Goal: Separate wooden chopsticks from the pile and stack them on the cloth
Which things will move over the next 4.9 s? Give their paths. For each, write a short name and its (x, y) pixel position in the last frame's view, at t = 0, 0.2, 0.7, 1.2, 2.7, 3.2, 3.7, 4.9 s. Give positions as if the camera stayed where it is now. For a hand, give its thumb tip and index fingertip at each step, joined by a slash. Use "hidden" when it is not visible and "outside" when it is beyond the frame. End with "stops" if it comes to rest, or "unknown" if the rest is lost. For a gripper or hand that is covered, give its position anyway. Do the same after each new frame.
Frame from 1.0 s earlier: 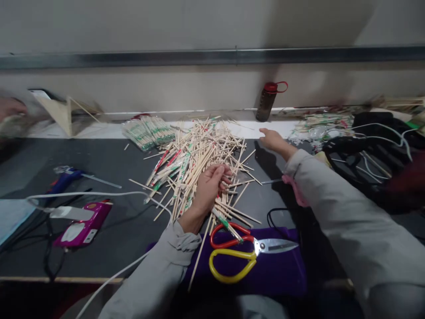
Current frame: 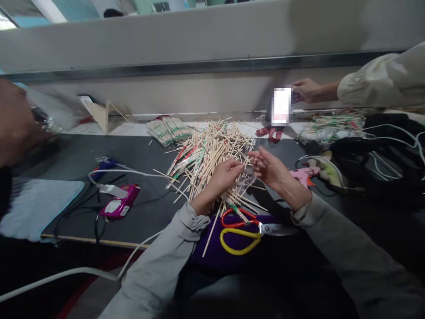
clear plastic wrapper: (247, 168) (252, 173) (254, 169) hidden (314, 132) hidden hidden hidden
right hand: (257, 148)/(252, 156) (253, 157)/(253, 164) (264, 158)/(263, 164) (237, 184)/(232, 167) (325, 132)/(319, 130) (320, 142)/(320, 138) (278, 185)/(278, 183) (241, 161)/(243, 156)

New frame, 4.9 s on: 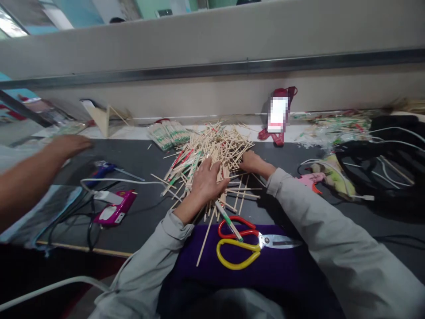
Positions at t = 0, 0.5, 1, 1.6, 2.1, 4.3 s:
wrapped chopstick pair: (228, 221) (228, 221) (228, 221) (222, 242) (235, 176) hidden
left hand: (227, 180)/(220, 164) (222, 187)/(211, 169) (225, 192)/(211, 173) (217, 190)/(210, 172) (215, 186)/(208, 171) (221, 177)/(215, 165)

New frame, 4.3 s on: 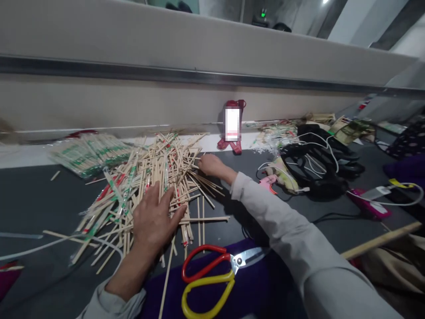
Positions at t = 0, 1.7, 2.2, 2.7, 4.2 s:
pink glue gun: (268, 183) (268, 183) (268, 183) (268, 183) (317, 207)
yellow-green rag: (284, 175) hidden (404, 207) (405, 202) (405, 202)

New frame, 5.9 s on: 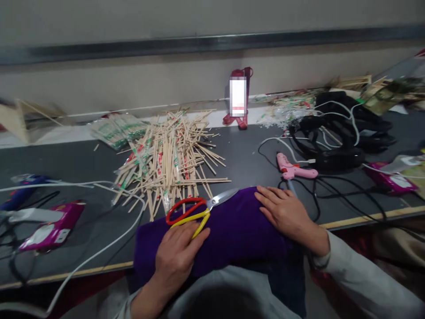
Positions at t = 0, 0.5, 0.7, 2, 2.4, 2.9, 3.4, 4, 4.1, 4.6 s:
scissors with red and yellow handles: (205, 207) (195, 189) (212, 182) (270, 173) stops
crumpled clear plastic film: hidden hidden hidden (332, 135) (332, 135) (328, 133) (296, 141) (242, 154) (243, 159) (238, 161)
left hand: (198, 236)/(209, 231) (189, 212)/(200, 197) (195, 200)/(197, 187) (270, 181)/(266, 169) (270, 181)/(267, 170) (265, 181)/(268, 173) (253, 161)/(259, 162) (240, 166)/(242, 167) (243, 169)/(244, 170) unknown
right hand: (263, 207)/(255, 195) (259, 203)/(253, 186) (259, 203)/(255, 186) (277, 199)/(274, 184) (296, 196)/(289, 186) (333, 118)/(332, 119) (250, 187)/(248, 192) (218, 135)/(221, 137) (191, 120)/(195, 123) (126, 139)/(129, 136)

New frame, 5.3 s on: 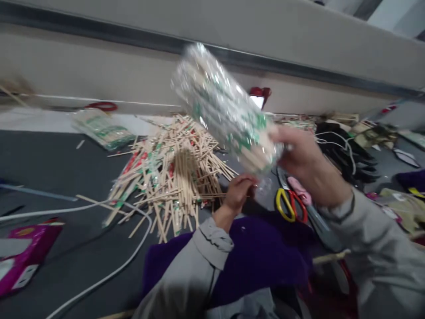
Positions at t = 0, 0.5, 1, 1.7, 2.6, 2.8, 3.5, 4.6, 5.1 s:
pink glue gun: (300, 191) (300, 191) (300, 186) (306, 195) (310, 194) stops
plastic pack of chopsticks: (226, 108) (283, 195) (273, 194) (277, 196) (274, 196) (274, 195) (276, 197) hidden hidden
black headset: (339, 159) (339, 159) (339, 159) (339, 159) (328, 166) (327, 165) (330, 157) (424, 181) (403, 180)
left hand: (255, 181)/(257, 183) (280, 191)/(272, 185) (271, 193)/(266, 185) (274, 194)/(268, 188) (268, 194)/(265, 185) stops
right hand: (267, 135)/(266, 141) (309, 202)/(299, 206) (305, 194)/(304, 183) (316, 203)/(313, 194) (345, 192)/(336, 176) (347, 191)/(334, 174) (361, 188)/(349, 170) outside (423, 196)/(423, 183)

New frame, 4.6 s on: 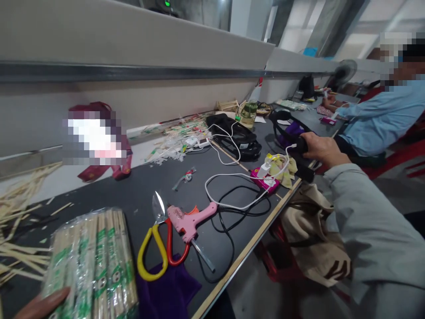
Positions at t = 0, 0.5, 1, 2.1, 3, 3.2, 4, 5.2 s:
scissors with red and yellow handles: (163, 232) (163, 232) (163, 232) (163, 232) (163, 232) (163, 232) (163, 232) (153, 242)
pink glue gun: (189, 221) (189, 221) (189, 221) (189, 221) (182, 233) (193, 224) (188, 174) (151, 209)
plastic pack of chopsticks: hidden hidden (96, 293) (188, 182) (167, 198) stops
black headset: (291, 142) (284, 145) hidden (266, 145) stops
clear wrapper with red print: (185, 178) (185, 178) (185, 178) hidden (142, 223) (135, 226) (126, 259) (104, 244)
right hand: (303, 153)/(301, 138) (294, 154)/(290, 144) (231, 154)/(227, 149) (194, 171)/(194, 171) (184, 231)/(182, 217) (210, 226)/(206, 221) (201, 176)/(200, 172) (152, 262)/(154, 245)

